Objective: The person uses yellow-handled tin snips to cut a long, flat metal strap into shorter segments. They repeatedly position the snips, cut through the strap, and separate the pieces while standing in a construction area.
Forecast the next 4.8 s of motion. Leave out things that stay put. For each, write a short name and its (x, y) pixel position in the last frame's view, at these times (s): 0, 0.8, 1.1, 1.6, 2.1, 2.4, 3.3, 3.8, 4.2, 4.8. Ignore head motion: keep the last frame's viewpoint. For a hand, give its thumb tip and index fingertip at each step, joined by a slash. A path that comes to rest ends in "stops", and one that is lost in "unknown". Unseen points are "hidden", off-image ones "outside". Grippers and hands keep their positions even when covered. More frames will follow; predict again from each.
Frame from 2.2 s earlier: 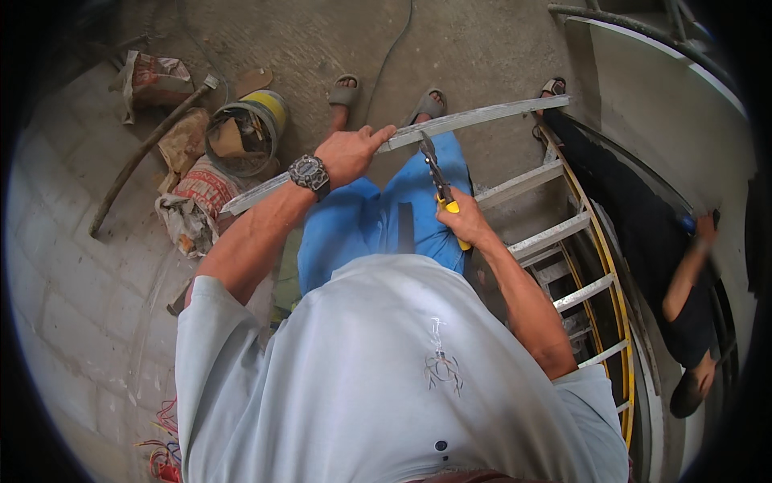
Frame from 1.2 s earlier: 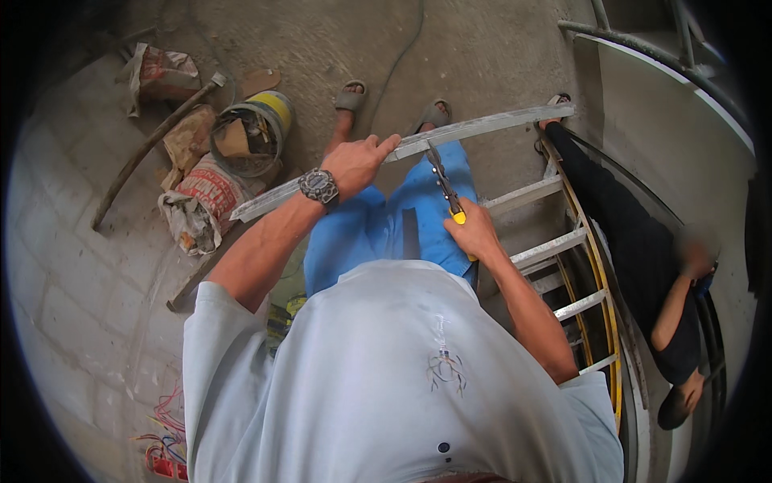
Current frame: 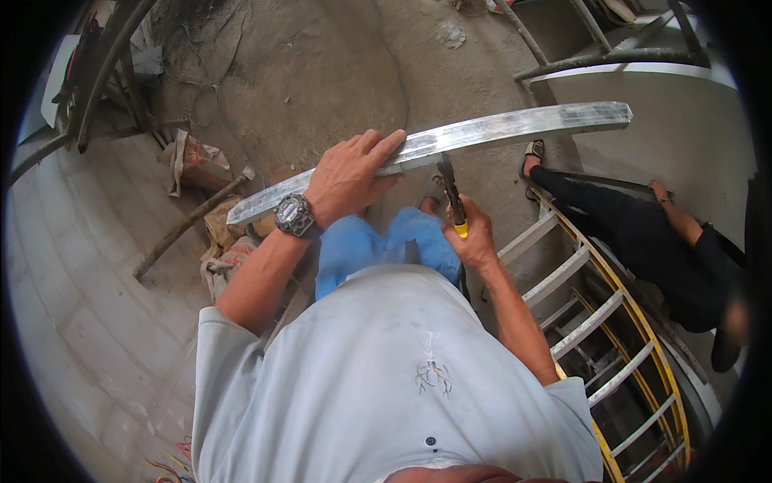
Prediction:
long silver metal channel strip: (416, 147) (403, 133) (413, 137) (424, 141) (425, 150) (424, 155) (419, 184) (404, 205) (403, 176) (400, 152)
yellow-handled tin snips: (456, 209) (458, 207) (460, 218) (469, 216) (479, 229) (477, 235) (499, 248) (498, 257) (489, 250) (481, 253)
left hand: (394, 179)/(402, 133) (379, 165)/(391, 114) (382, 181)/(402, 117) (410, 188)/(427, 124) (393, 191)/(418, 136) (396, 196)/(420, 139) (394, 210)/(421, 164) (381, 226)/(415, 186) (371, 192)/(407, 150) (379, 138)/(415, 129)
right hand: (447, 225)/(451, 199) (447, 234)/(451, 199) (450, 245)/(453, 219) (456, 236)/(463, 218) (471, 262)/(475, 241) (471, 265)/(473, 247) (495, 279)/(491, 261) (502, 287)/(498, 267) (489, 277)/(488, 254) (480, 282)/(475, 261)

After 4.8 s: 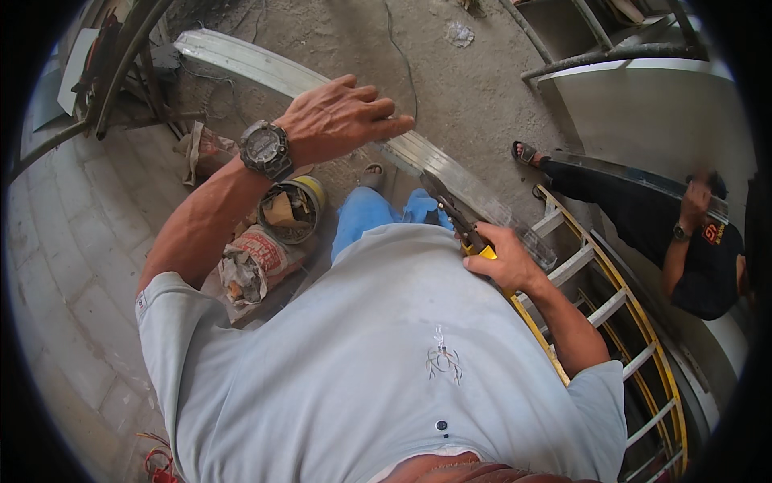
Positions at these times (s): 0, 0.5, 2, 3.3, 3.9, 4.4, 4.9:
long silver metal channel strip: (392, 139) (391, 142) (390, 137) (417, 117) (343, 152) (345, 112) (359, 91)
yellow-handled tin snips: (470, 235) (471, 239) (473, 229) (502, 214) (482, 202) (493, 250) (459, 211)
left hand: (374, 126)/(406, 118) (376, 129)/(416, 121) (379, 123)/(397, 115) (366, 45)/(398, 6) (218, 78)/(240, 59) (150, 60)/(171, 26) (201, 46)/(218, 43)
right hand: (468, 263)/(465, 244) (472, 262)/(474, 247) (473, 259)/(469, 236) (498, 248)/(466, 203) (470, 237)/(468, 184) (498, 294)/(481, 229) (454, 253)/(455, 187)

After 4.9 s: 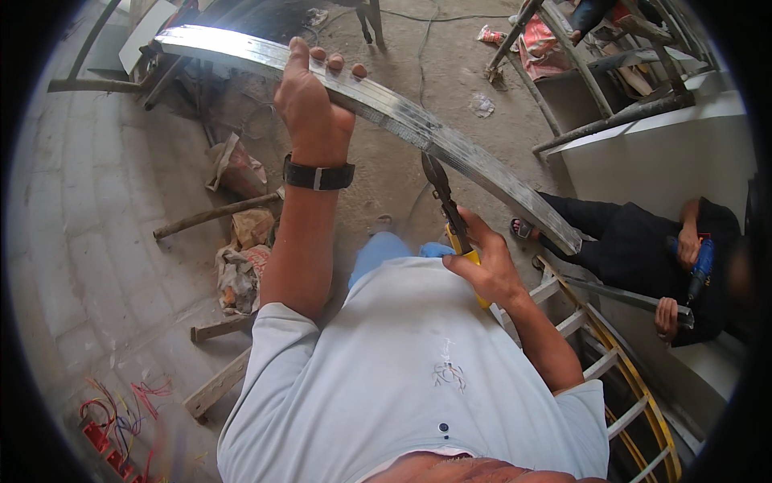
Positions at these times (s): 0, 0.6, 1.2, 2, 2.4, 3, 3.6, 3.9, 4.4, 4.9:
long silver metal channel strip: (392, 111) (385, 112) (394, 115) (391, 119) (391, 118) (392, 123) (386, 126) (388, 129) (383, 134) (390, 137)
left hand: (293, 45)/(304, 48) (283, 52)/(300, 59) (301, 53)/(308, 47) (286, 45)/(311, 22) (290, 44)/(323, 18) (317, 40)/(354, 19) (326, 48)/(356, 32) (329, 54)/(357, 36) (325, 71)/(353, 48) (340, 79)/(363, 65)
right hand: (448, 262)/(455, 209) (442, 262)/(438, 219) (445, 250)/(441, 214) (461, 264)/(443, 240) (457, 259)/(448, 237) (456, 255)/(460, 228) (461, 254)/(463, 248) (460, 254)/(465, 251) (460, 255)/(465, 249) (463, 258)/(470, 255)

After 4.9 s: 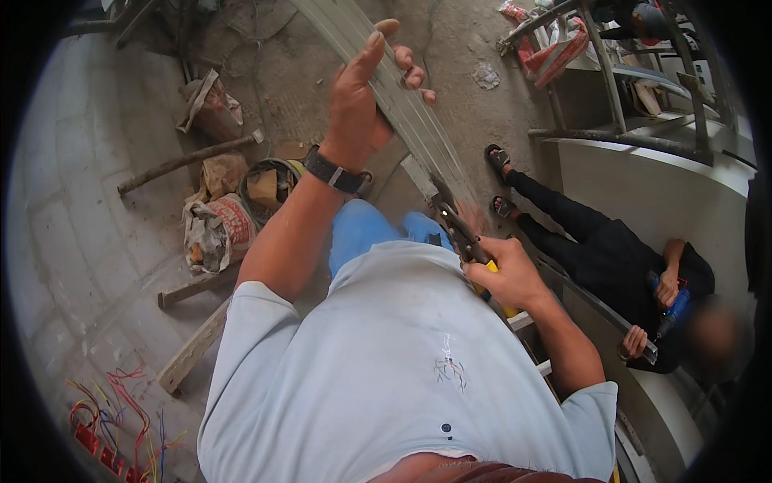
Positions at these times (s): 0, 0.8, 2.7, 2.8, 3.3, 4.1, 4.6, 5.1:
long silver metal channel strip: (416, 126) (406, 134) (388, 148) (384, 145) (377, 155) (386, 143) (347, 141) (336, 120)
yellow-handled tin snips: (467, 242) (464, 245) (462, 250) (461, 246) (456, 246) (454, 233) (492, 229) (498, 205)
left hand: (367, 40)/(397, 25) (365, 51)/(390, 36) (355, 80)/(371, 62) (350, 80)/(366, 62) (350, 94)/(361, 76) (368, 102)/(379, 88) (255, 93)/(297, 78) (219, 79)/(275, 58)
right hand: (468, 270)/(472, 262) (467, 273)/(462, 264) (466, 276)/(465, 269) (467, 271)/(466, 264) (462, 276)/(454, 266) (462, 258)/(454, 245) (500, 276)/(474, 250) (508, 257)/(466, 209)

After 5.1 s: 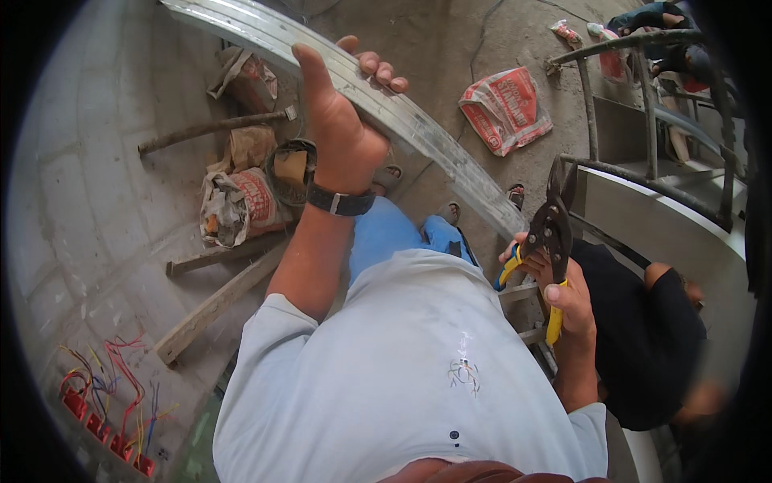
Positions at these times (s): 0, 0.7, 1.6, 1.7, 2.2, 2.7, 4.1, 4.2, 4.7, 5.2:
long silver metal channel strip: (416, 130) (428, 107) (436, 154) (435, 154) (441, 113) (444, 88) (462, 94) (463, 96) (465, 103) (466, 107)
yellow-handled tin snips: (549, 244) (538, 259) (535, 231) (535, 224) (477, 246) (477, 260) (466, 197) stops
left hand: (286, 55)/(351, 44) (315, 24)/(351, 38) (353, 97)/(376, 113) (360, 105)/(384, 117) (380, 88)/(390, 91) (399, 89)/(408, 81) (410, 97)/(413, 81) (411, 100)/(414, 85) (418, 107)/(417, 93) (424, 110)/(419, 99)
right hand: (552, 297)/(515, 240) (533, 308)/(508, 248) (518, 248)/(525, 208) (517, 244)/(524, 204) (467, 258)/(465, 241) (461, 297)/(462, 257) (442, 225)/(470, 196) (440, 225)/(469, 196) (439, 226)/(465, 205) (440, 225)/(465, 211)

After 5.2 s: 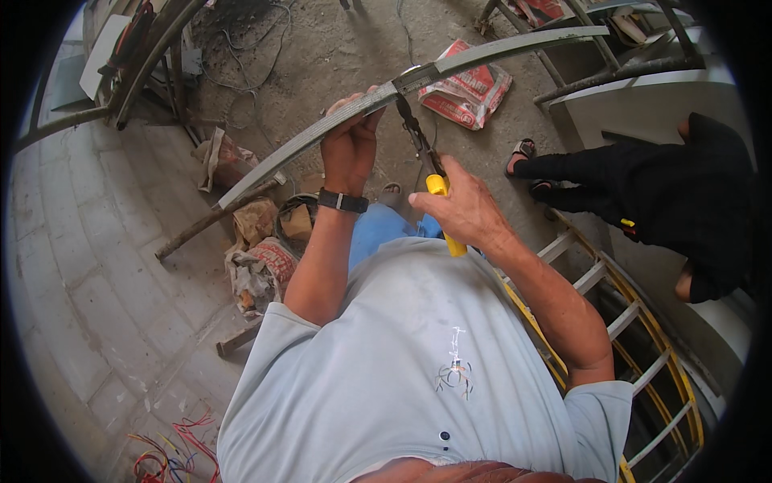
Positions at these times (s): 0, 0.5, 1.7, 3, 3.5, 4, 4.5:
long silver metal channel strip: (390, 91) (389, 91) (390, 88) (430, 147) (429, 173) (426, 182) (426, 184)
yellow-handled tin snips: (431, 167) (429, 167) (430, 163) (453, 197) (449, 211) stops
left hand: (358, 111)/(349, 105) (357, 112)/(349, 104) (357, 108)/(353, 99) (410, 151)/(413, 150) (411, 176)/(412, 172) (411, 187)/(409, 181) (409, 189)/(407, 183)
right hand: (416, 198)/(440, 179) (414, 198)/(438, 178) (416, 193)/(437, 174) (446, 207)/(453, 198) (448, 222)/(451, 211) (445, 226)/(448, 218) (446, 224)/(450, 222)

